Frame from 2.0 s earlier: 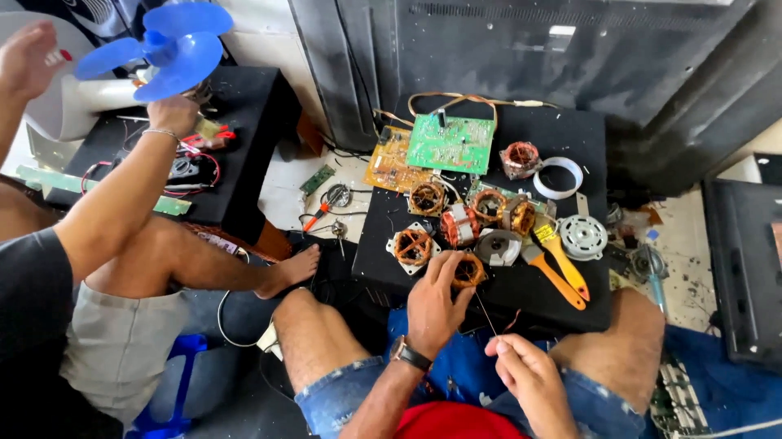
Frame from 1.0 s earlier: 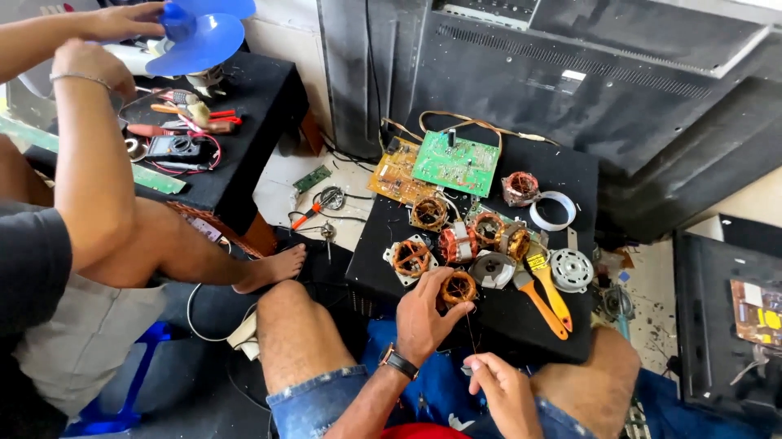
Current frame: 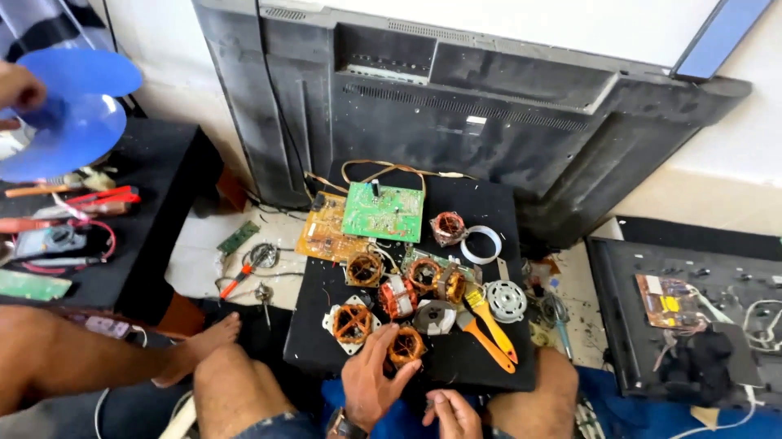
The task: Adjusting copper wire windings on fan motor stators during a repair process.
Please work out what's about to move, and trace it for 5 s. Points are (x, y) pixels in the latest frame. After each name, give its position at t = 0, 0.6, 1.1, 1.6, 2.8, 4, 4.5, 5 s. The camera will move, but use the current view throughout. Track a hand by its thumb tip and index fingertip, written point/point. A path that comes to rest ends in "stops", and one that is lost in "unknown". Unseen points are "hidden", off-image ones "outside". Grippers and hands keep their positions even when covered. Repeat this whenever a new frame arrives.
thin copper wire strand: hidden (416, 389) (415, 391) (414, 394) (420, 391) (431, 386) stops
left hand: (420, 359)/(396, 324) (406, 364)/(396, 327) (407, 364)/(404, 341) (409, 362)/(403, 338) (399, 366)/(409, 349) (406, 386)/(415, 377) stops
right hand: (438, 391)/(424, 397) (424, 419)/(411, 425) (386, 400)/(373, 403) (409, 407)/(395, 409) (430, 383)/(427, 383) (417, 345)/(431, 345) stops

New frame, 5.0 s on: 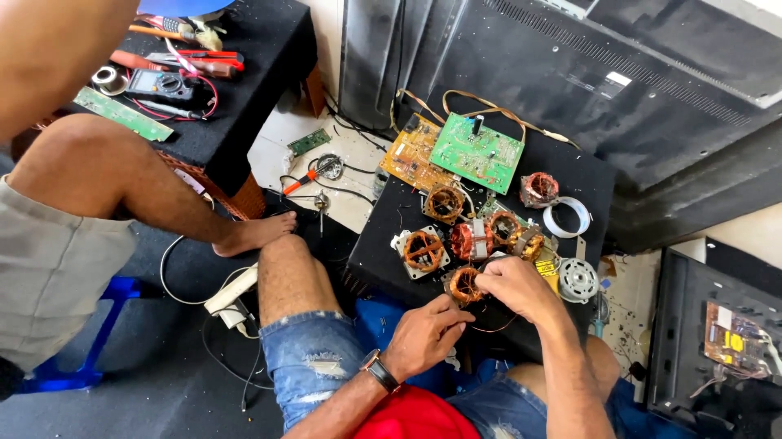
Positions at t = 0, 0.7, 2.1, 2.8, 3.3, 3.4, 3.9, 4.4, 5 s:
thin copper wire strand: (491, 330) (478, 339) (488, 336) (487, 333) (488, 330) (487, 328) (490, 335) (485, 335) (480, 335)
left hand: (463, 321)/(473, 317) (460, 321)/(474, 316) (457, 321)/(476, 317) (457, 320)/(473, 317) (456, 320)/(475, 318) (456, 321)/(474, 316) (457, 320)/(476, 317) (456, 292)/(470, 280) (467, 279)/(469, 276)
right hand: (481, 284)/(501, 288) (482, 295)/(481, 300) (484, 293)/(488, 306) (484, 291)/(488, 302) (481, 289)/(485, 297) (480, 287)/(487, 296) (480, 292)/(484, 302) (479, 294)/(482, 298) (477, 295)/(477, 295)

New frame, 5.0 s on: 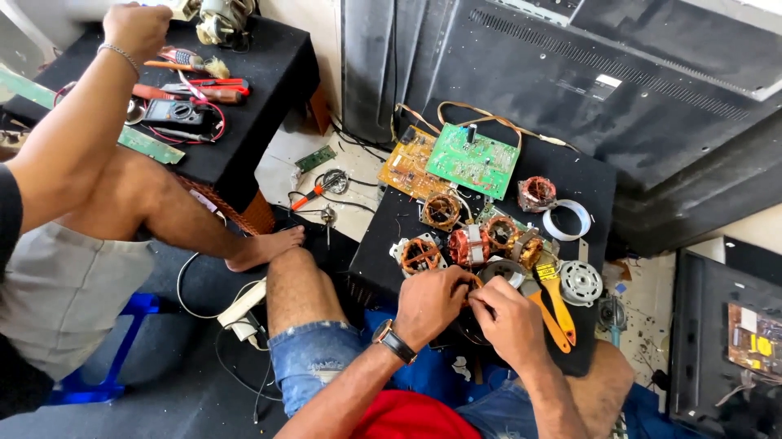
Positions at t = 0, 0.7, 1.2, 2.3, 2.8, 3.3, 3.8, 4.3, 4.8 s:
thin copper wire strand: (477, 339) (474, 325) (471, 314) (469, 310) (481, 308) (493, 307) (458, 321) (467, 328) (461, 335)
left hand: (462, 283)/(465, 280) (474, 266)/(475, 264) (451, 305)/(458, 288) (453, 304)/(456, 285) (457, 304)/(446, 304) (455, 300)/(456, 277) (458, 300)/(459, 279) (461, 299)/(459, 277) (461, 300)/(458, 285)
right hand: (473, 298)/(473, 298) (466, 282)/(466, 285) (458, 261)/(453, 283) (483, 236)/(473, 267) (470, 245)/(469, 284) (509, 308)/(517, 306) (458, 336)/(451, 361) (460, 358)/(451, 377) (458, 369)/(446, 383)

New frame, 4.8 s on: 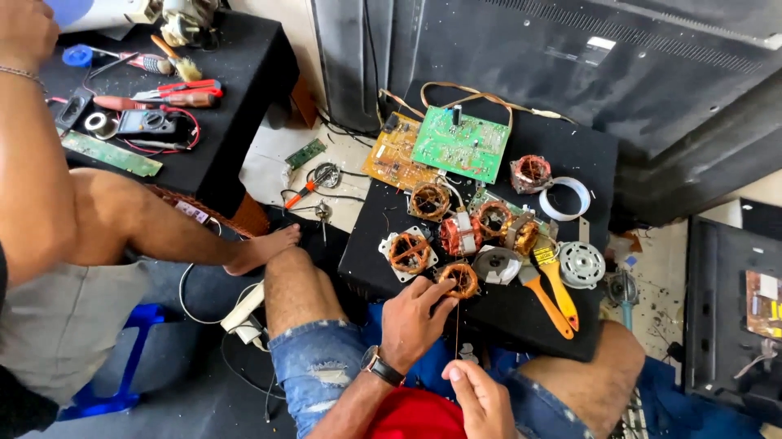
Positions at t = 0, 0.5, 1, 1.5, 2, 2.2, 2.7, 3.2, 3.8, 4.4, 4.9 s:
thin copper wire strand: (457, 332) (455, 329) (453, 330) (451, 328) (445, 331) (450, 328) (461, 322) (473, 316) (466, 311) (466, 314) (462, 306)
left hand: (454, 297)/(450, 280) (457, 298)/(452, 280) (453, 301)/(456, 287) (461, 297)/(454, 287) (457, 295)/(452, 289) (458, 295)/(452, 288) (456, 296)/(451, 288) (461, 297)/(457, 293) (460, 310)/(454, 307) (459, 313)/(455, 310) (457, 306)/(454, 302)
right hand: (455, 367)/(444, 382) (450, 363)/(440, 373) (445, 370)/(433, 374) (443, 370)/(428, 361) (508, 341)/(495, 330) (490, 332)/(465, 346) (485, 325)/(469, 333) (480, 315)/(484, 311) (470, 316)/(467, 318) (464, 318)/(461, 316) (464, 310)/(462, 308)

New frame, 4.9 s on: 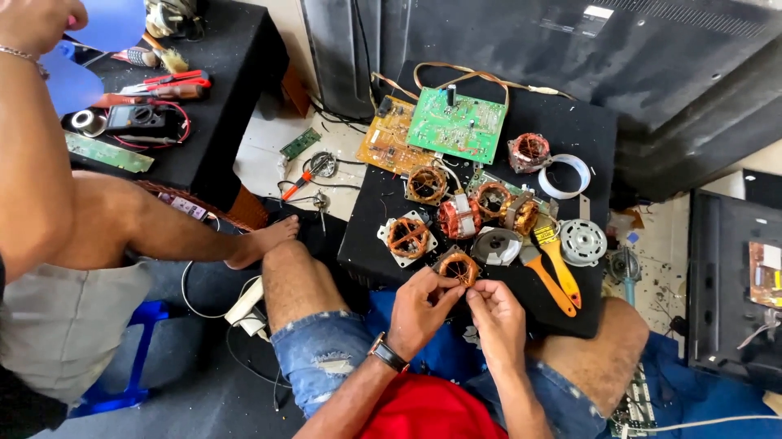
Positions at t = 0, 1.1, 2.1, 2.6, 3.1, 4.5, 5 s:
thin copper wire strand: (467, 289) (467, 281) (470, 300) (462, 305) (455, 317) (465, 287) (467, 293)
left hand: (462, 288)/(458, 285) (462, 279)/(460, 276) (465, 300)/(466, 296) (467, 314)/(456, 328) (460, 289)/(461, 275) (453, 290)/(460, 280) (455, 295)/(464, 282)
right hand: (469, 292)/(467, 291) (468, 285)/(467, 286) (476, 305)/(473, 308) (465, 332)/(462, 338) (461, 336)/(458, 338) (473, 294)/(470, 291) (475, 300)/(470, 298)

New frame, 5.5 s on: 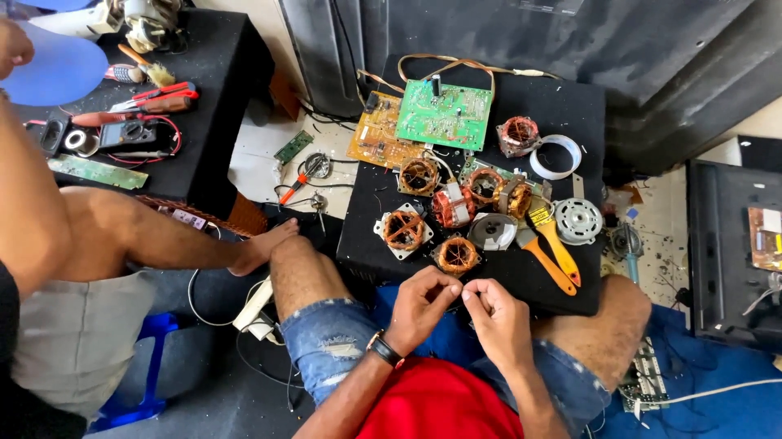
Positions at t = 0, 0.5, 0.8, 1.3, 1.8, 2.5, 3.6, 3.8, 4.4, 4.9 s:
left hand: (458, 285)/(461, 287) (454, 283)/(458, 281) (454, 284)/(457, 278) (453, 285)/(456, 279) (443, 289)/(444, 275) (446, 272)/(447, 256) (449, 280)/(447, 273) (449, 280)/(446, 276) (448, 281)/(448, 274) (448, 277)/(450, 269)
right hand: (465, 293)/(464, 298) (470, 282)/(470, 293) (469, 283)/(464, 287) (466, 281)/(461, 284) (460, 285)/(455, 288) (460, 286)/(457, 288) (457, 297)/(449, 298) (456, 295)/(448, 296) (458, 291)/(450, 294) (463, 300)/(458, 303)

